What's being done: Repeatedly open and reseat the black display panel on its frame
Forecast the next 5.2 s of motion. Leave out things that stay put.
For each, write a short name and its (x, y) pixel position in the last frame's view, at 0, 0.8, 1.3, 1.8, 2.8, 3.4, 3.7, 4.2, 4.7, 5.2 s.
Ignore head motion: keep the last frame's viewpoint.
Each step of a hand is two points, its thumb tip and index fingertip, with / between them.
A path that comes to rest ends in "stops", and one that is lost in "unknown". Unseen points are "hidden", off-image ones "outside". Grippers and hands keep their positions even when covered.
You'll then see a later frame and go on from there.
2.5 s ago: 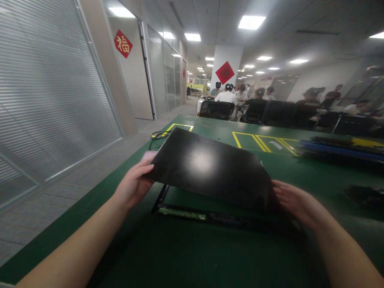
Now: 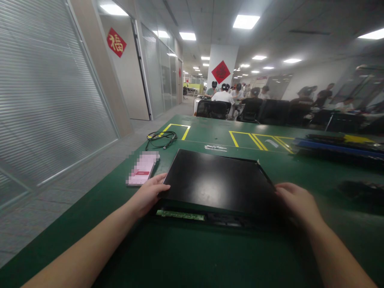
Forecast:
left hand: (174, 188)/(176, 173) (174, 189)/(177, 174) (174, 190)/(175, 172) (173, 183)/(174, 171) (175, 187)/(173, 175) (174, 188)/(171, 176) (175, 188)/(172, 176) (173, 182)/(172, 173) (171, 188)/(172, 179) (169, 190)/(172, 182)

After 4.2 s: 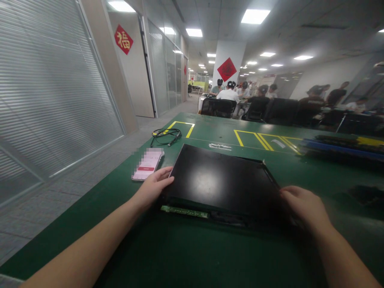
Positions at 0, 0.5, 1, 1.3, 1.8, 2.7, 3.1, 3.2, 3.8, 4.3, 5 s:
left hand: (178, 178)/(176, 170) (175, 184)/(176, 175) (173, 186)/(176, 178) (174, 186)/(176, 179) (175, 186)/(176, 179) (170, 203)/(175, 193) (168, 202)/(177, 200) (168, 202)/(177, 200) (168, 201)/(176, 194) (168, 184)/(179, 181) (166, 183)/(179, 180)

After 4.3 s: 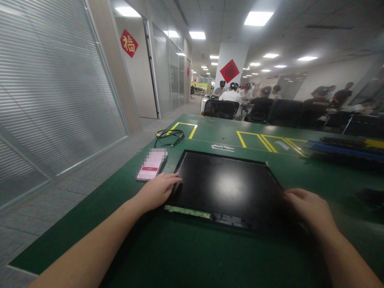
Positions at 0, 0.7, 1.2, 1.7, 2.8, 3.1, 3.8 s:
left hand: (171, 184)/(182, 181) (169, 183)/(182, 181) (170, 183)/(181, 176) (170, 184)/(180, 176) (182, 180)/(177, 166) (186, 186)/(183, 171) (187, 182)/(185, 168)

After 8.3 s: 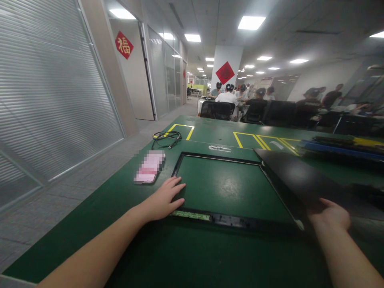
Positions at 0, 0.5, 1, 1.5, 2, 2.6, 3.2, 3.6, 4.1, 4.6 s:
black display panel: (306, 181) (297, 175) (287, 168) (259, 169) (226, 173) (220, 173) (222, 175) (223, 176) stops
left hand: (184, 200)/(187, 186) (184, 200)/(187, 186) (183, 189)/(186, 180) (171, 166)/(181, 168) (164, 167)/(168, 161) (174, 176)/(176, 166) (175, 179)/(177, 168) stops

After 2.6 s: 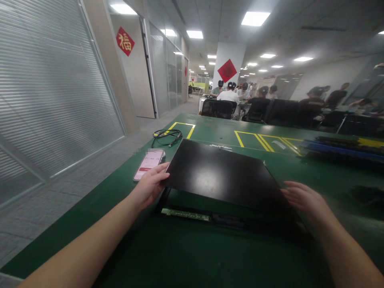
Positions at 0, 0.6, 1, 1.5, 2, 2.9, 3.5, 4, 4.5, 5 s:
black display panel: (221, 172) (223, 175) (223, 175) (222, 176) (222, 178) (224, 181) stops
left hand: (173, 175)/(176, 165) (175, 178)/(177, 167) (175, 179)/(177, 166) (174, 181)/(176, 169) (176, 180)/(178, 167) (179, 183)/(178, 172) (180, 186)/(178, 171) (180, 185)/(180, 169) (177, 181)/(179, 167) (178, 181)/(181, 168)
right hand: (284, 189)/(283, 184) (285, 188)/(283, 187) (285, 189)/(283, 187) (285, 189)/(284, 186) (285, 190)/(284, 186) (283, 191)/(280, 189) stops

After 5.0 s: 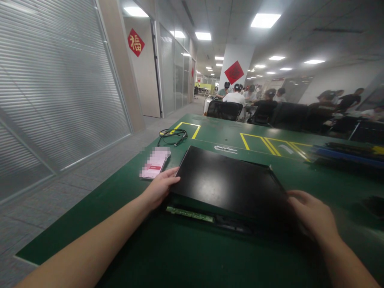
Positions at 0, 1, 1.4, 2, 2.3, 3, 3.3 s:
left hand: (184, 180)/(187, 167) (185, 182)/(185, 167) (185, 181)/(186, 166) (186, 178)/(186, 167) (185, 180)/(184, 170) (182, 189)/(182, 182) (182, 189)/(182, 182)

